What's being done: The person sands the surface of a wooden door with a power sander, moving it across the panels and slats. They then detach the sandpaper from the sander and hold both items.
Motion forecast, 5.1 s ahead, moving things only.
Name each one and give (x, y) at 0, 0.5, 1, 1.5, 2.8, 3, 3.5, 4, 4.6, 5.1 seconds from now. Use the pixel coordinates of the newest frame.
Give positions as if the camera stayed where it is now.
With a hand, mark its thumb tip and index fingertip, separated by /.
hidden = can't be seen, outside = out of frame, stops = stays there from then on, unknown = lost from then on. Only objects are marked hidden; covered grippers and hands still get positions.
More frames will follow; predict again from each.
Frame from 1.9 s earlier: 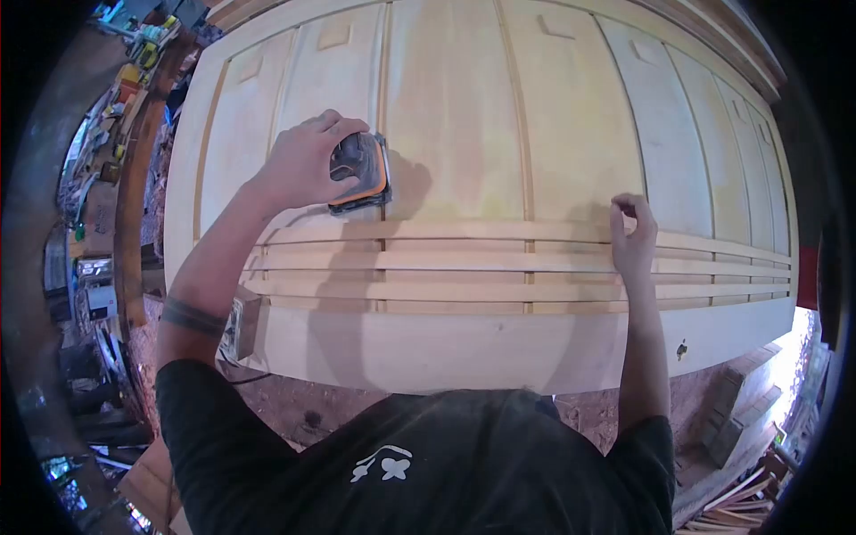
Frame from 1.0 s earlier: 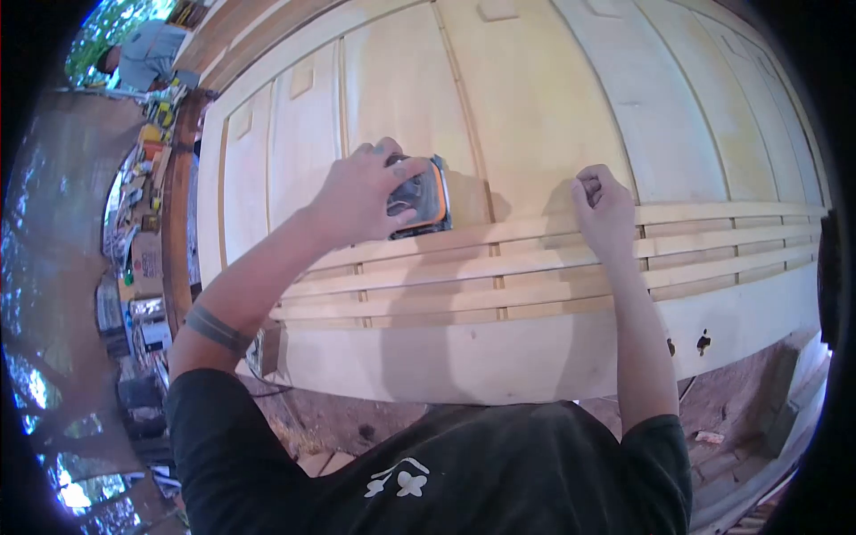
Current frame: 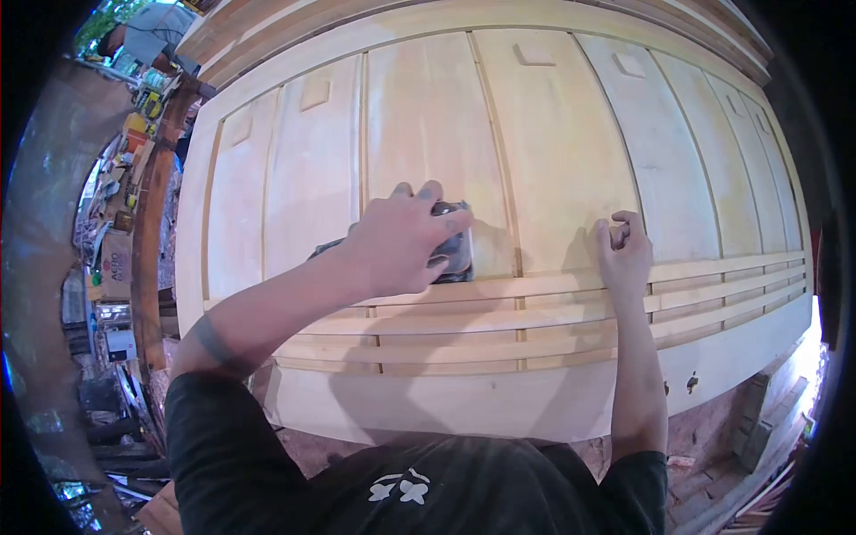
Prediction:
orange and gray power sander: (445, 245) (456, 248) (454, 244) (495, 245) (455, 242) (394, 244) (482, 234) (437, 239) (458, 245) (526, 235)
left hand: (436, 263)/(460, 224) (451, 255)/(472, 216) (436, 258)/(463, 221) (487, 255)/(514, 222) (436, 260)/(466, 227) (371, 265)/(396, 231) (462, 258)/(493, 225) (421, 261)/(448, 228) (452, 258)/(476, 227) (510, 256)/(539, 226)

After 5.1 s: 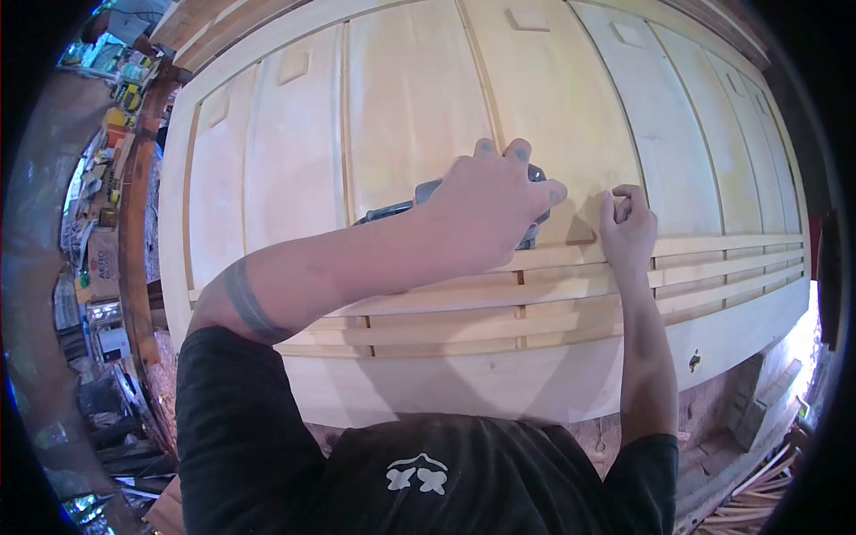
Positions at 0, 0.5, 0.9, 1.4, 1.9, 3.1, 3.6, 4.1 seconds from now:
orange and gray power sander: (526, 205) (386, 224) (349, 225) (367, 222) (448, 211) (362, 179) (435, 200) (472, 114)
left hand: (509, 227)/(540, 195) (374, 240)/(397, 205) (329, 249)/(349, 216) (345, 247)/(365, 213) (426, 240)/(456, 206) (340, 146)/(345, 129) (432, 195)/(419, 138) (475, 87)/(469, 56)

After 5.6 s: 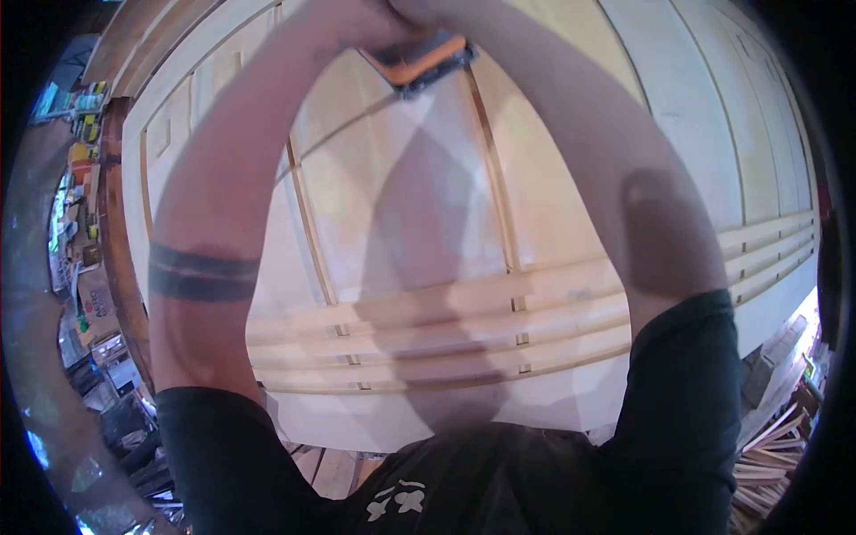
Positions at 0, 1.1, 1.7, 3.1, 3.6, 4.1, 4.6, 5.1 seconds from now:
orange and gray power sander: (421, 58) (425, 220) (416, 195) (324, 234) (298, 63) (289, 81) (352, 134) (318, 63)
left hand: (415, 23)/outside (466, 187)/(457, 164) (461, 163)/(448, 146) (320, 211)/(297, 168) (296, 27)/(290, 7) (287, 44)/(278, 26) (347, 111)/(337, 75) (310, 27)/(301, 6)
right hand: outside (431, 100)/(397, 78) (429, 79)/(388, 59) (709, 197)/(723, 185) (713, 199)/(719, 189) stops

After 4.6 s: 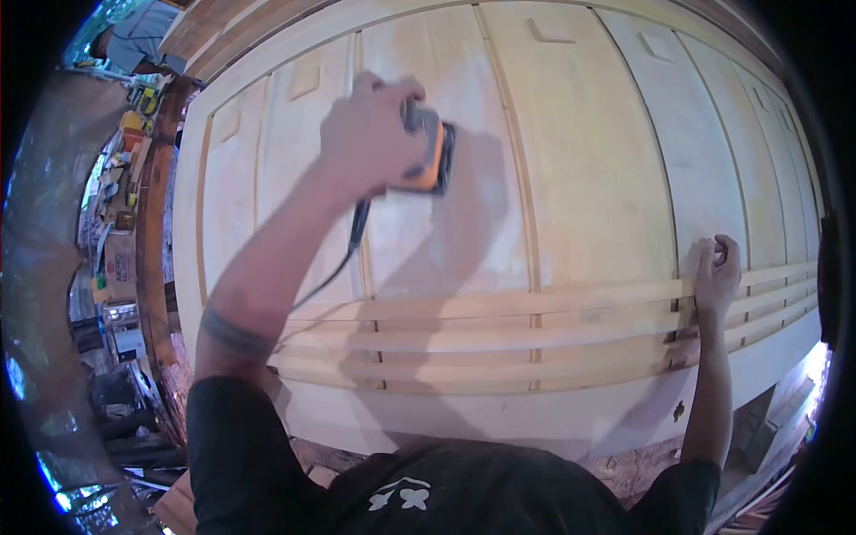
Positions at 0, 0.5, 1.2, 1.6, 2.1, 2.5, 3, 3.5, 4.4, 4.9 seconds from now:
orange and gray power sander: (419, 151) (392, 91) (469, 110) (502, 193) (498, 219) (444, 125) (509, 204) (530, 250) (507, 218) (512, 220)
left hand: (419, 131)/(413, 102) (391, 58)/(384, 39) (480, 81)/(465, 48) (502, 179)/(499, 139) (490, 212)/(494, 167) (453, 103)/(449, 75) (502, 196)/(512, 156) (504, 260)/(549, 226) (488, 226)/(519, 187) (493, 227)/(524, 186)

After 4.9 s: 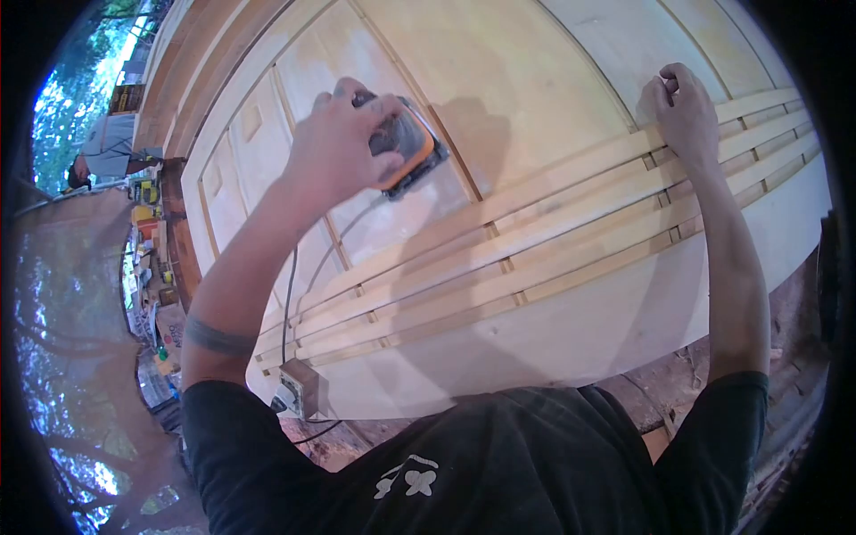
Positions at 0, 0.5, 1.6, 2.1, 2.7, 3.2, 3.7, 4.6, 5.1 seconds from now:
orange and gray power sander: (403, 144) (410, 162) (318, 242) (315, 244) (316, 244) (307, 248) (320, 244) (356, 218) (426, 146)
left hand: (390, 159)/(395, 113) (398, 180)/(402, 135) (314, 272)/(310, 242) (311, 274)/(307, 245) (312, 276)/(309, 252) (304, 276)/(302, 252) (312, 275)/(311, 250) (346, 252)/(350, 226) (422, 181)/(437, 143)

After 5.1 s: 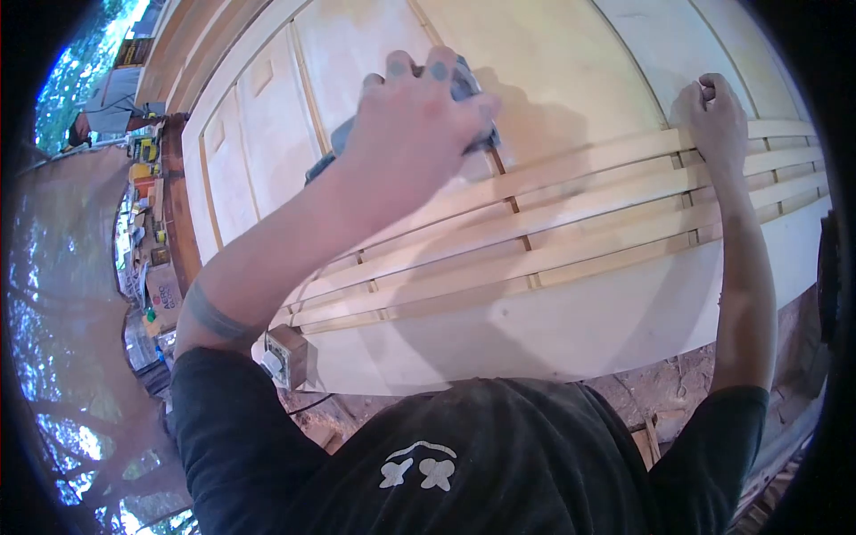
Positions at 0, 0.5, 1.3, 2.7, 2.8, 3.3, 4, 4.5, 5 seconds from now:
orange and gray power sander: (459, 107) (369, 157) (319, 123) (319, 106) (314, 83) (339, 154) (221, 285) (311, 357) (341, 321)
left hand: (449, 143)/(471, 105) (356, 183)/(355, 135) (310, 123)/(296, 86) (318, 100)/(310, 70) (315, 74)/(305, 47) (340, 162)/(334, 117) (156, 295)/(145, 265) (274, 354)/(244, 326) (291, 316)/(303, 294)
right hand: (697, 82)/(704, 79) (692, 80)/(699, 76) (695, 84)/(702, 80) (697, 85)/(702, 80) (697, 84)/(702, 80) (696, 84)/(703, 79) (703, 88)/(709, 85) (702, 92)/(708, 90) (656, 136)/(655, 128)

